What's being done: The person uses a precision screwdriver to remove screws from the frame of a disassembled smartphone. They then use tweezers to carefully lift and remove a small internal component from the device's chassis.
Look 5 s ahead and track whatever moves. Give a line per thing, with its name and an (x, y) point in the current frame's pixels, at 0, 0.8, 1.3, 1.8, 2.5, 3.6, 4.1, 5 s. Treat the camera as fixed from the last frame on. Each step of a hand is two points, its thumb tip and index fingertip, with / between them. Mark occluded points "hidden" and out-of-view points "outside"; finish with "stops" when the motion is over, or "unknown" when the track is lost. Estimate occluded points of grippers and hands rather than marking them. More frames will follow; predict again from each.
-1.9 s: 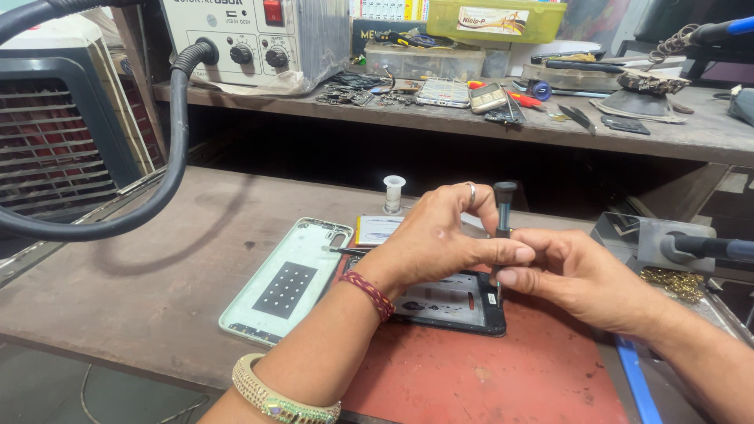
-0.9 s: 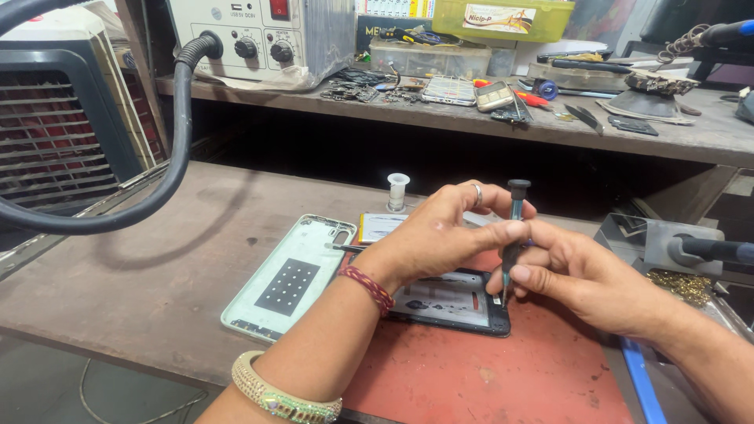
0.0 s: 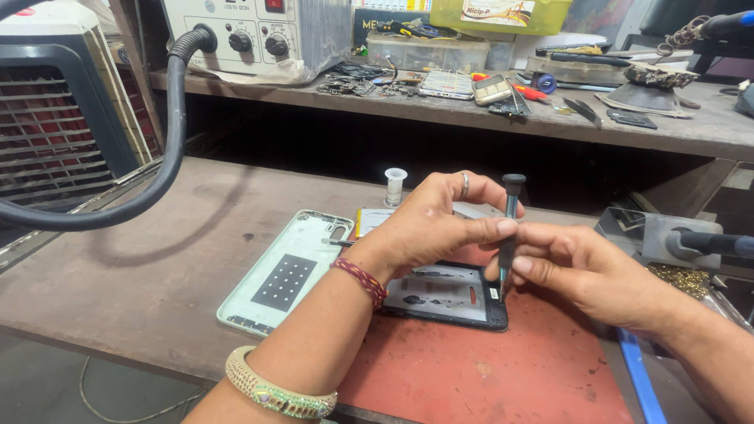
black and teal precision screwdriver: (509, 233) (504, 232) (511, 232) (504, 232) (518, 234) (542, 207) (543, 202) (534, 211)
black metal tweezers: (345, 244) (345, 244) (345, 244) (345, 244) (345, 244) (345, 244) (392, 241) (500, 236)
left hand: (510, 224)/(510, 218) (521, 235)/(505, 226) (513, 231)/(523, 215) (521, 246)/(492, 222) (477, 297)/(484, 274) (467, 231)/(473, 228) (435, 242)/(440, 232) (486, 229)/(485, 225)
right hand: (514, 263)/(489, 250) (511, 263)/(488, 252) (514, 268)/(484, 256) (503, 269)/(496, 263) (512, 264)/(492, 254) (523, 237)/(514, 231) (533, 227)/(523, 221) (527, 229)/(518, 236)

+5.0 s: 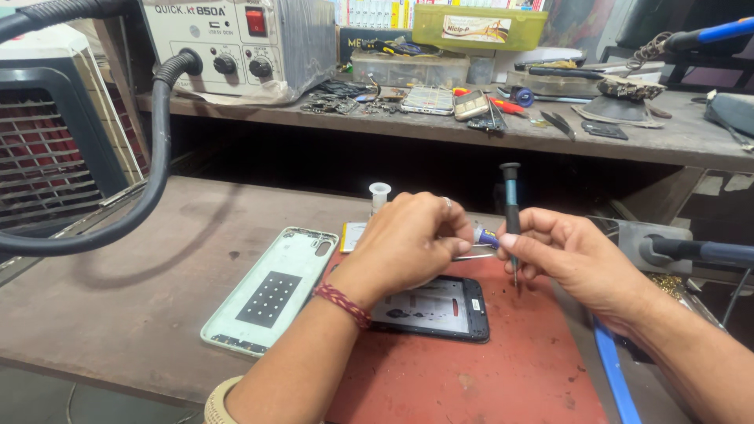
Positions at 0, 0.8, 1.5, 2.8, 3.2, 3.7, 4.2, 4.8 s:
black and teal precision screwdriver: (512, 224) (534, 213) (534, 217) (528, 223) stops
black metal tweezers: (469, 254) (481, 250) (481, 218) (473, 242) (471, 241) (467, 232) (467, 230) (424, 210)
left hand: (464, 243)/(464, 239) (473, 264)/(479, 241) (473, 223)/(438, 214) (479, 257)/(489, 247) (477, 253)/(486, 245) (475, 242)/(482, 236) (477, 237)/(481, 229) (435, 212)/(420, 192)
right hand: (506, 241)/(498, 248) (522, 235)/(520, 232) (520, 238)/(516, 232) (530, 217)/(512, 230) stops

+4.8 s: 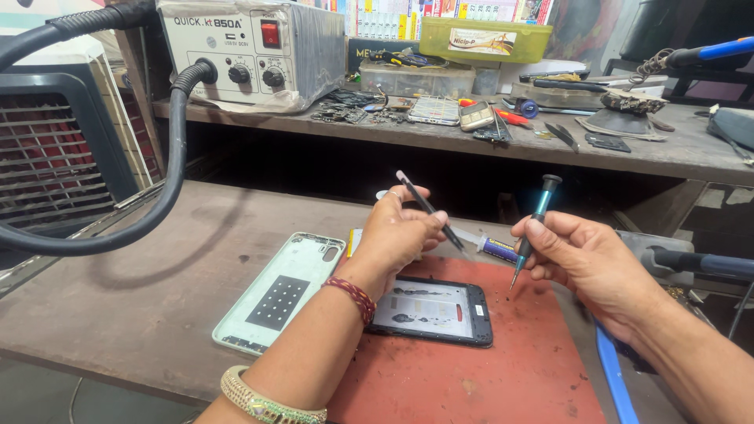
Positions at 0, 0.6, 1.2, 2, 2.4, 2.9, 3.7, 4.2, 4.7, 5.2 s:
black and teal precision screwdriver: (531, 231) (529, 237) (528, 252) (520, 283) (518, 294) stops
black metal tweezers: (434, 214) (439, 244) (421, 224) (443, 224) (467, 233) (504, 216) (507, 232) stops
left hand: (443, 218)/(428, 198) (432, 230)/(425, 213) (405, 191)/(396, 174) (426, 191)/(421, 176) (454, 203)/(448, 186) (454, 246)/(454, 242) (449, 285)/(455, 275) stops
right hand: (532, 224)/(516, 238) (531, 230)/(516, 243) (515, 248)/(516, 243) (505, 268)/(507, 254) (489, 258)/(479, 251) (497, 241)/(491, 241) (494, 246)/(500, 242) stops

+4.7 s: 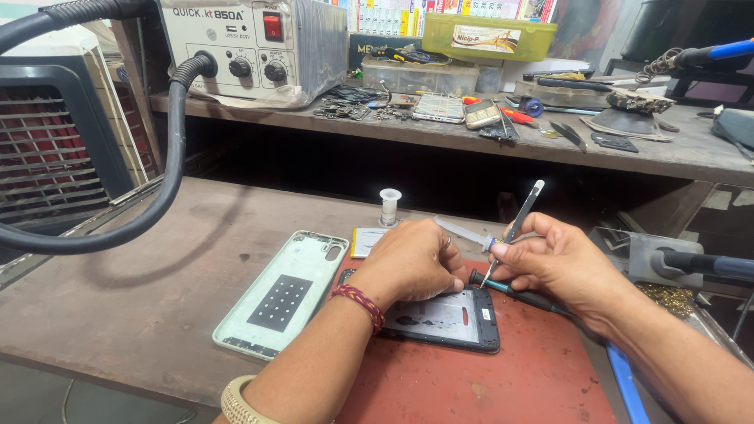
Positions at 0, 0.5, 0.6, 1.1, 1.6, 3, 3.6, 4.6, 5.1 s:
black metal tweezers: (511, 234) (511, 236) (509, 236) (507, 235) (504, 238) (496, 241) (487, 243) (490, 244) (495, 238)
small black plastic cover plate: (487, 318) (487, 318) (487, 318) (487, 318) (487, 318) (487, 318) (487, 318) (487, 318) (487, 333)
left hand: (456, 287)/(460, 279) (454, 286)/(459, 278) (455, 287)/(461, 279) (456, 289)/(462, 281) (459, 291)/(463, 284) (463, 296)/(466, 286) (465, 300)/(474, 287) stops
right hand: (500, 246)/(504, 244) (501, 245)/(505, 246) (499, 248)/(501, 248) (498, 247)/(499, 245) (496, 250)/(494, 248) (490, 249)/(486, 248) (480, 257)/(477, 252) (479, 259)/(478, 253) (486, 250)/(484, 244)

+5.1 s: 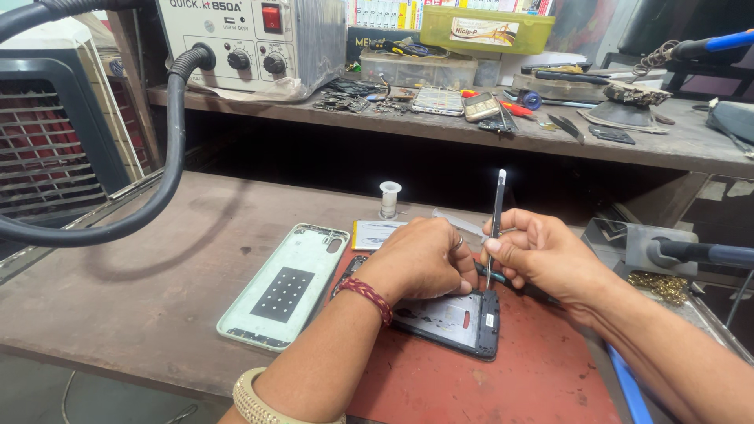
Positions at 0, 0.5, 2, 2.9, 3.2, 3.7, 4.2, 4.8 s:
small black plastic cover plate: (489, 323) (466, 316) stops
left hand: (464, 291)/(470, 282) (463, 289)/(469, 279) (452, 283)/(463, 272) (450, 252)/(459, 248) (447, 280)/(455, 264) (449, 282)/(461, 267) (456, 283)/(465, 269) (459, 288)/(464, 270)

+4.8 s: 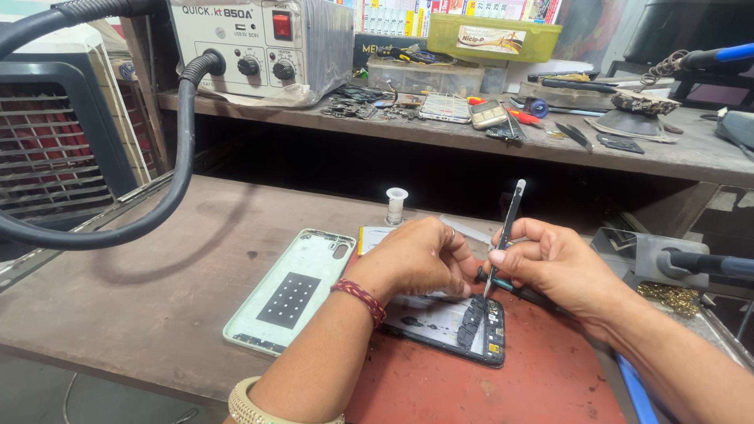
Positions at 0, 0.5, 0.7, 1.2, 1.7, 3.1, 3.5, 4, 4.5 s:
black metal tweezers: (503, 239) (536, 215) (536, 213) (534, 215) (512, 235) stops
small black plastic cover plate: (472, 322) (481, 265) (478, 261) (449, 262) hidden hidden hidden hidden hidden
left hand: (465, 296)/(470, 278) (482, 274)/(471, 264) (467, 276)/(472, 257) (443, 253)/(456, 243) (467, 294)/(468, 278) (472, 298)/(480, 287) (472, 298)/(478, 288) (475, 297)/(481, 288) (478, 294)/(474, 285)
right hand: (493, 256)/(494, 251) (520, 225)/(522, 219) (519, 221)/(521, 220) (520, 233)/(518, 229) (503, 249)/(498, 247) (502, 252)/(500, 250) stops

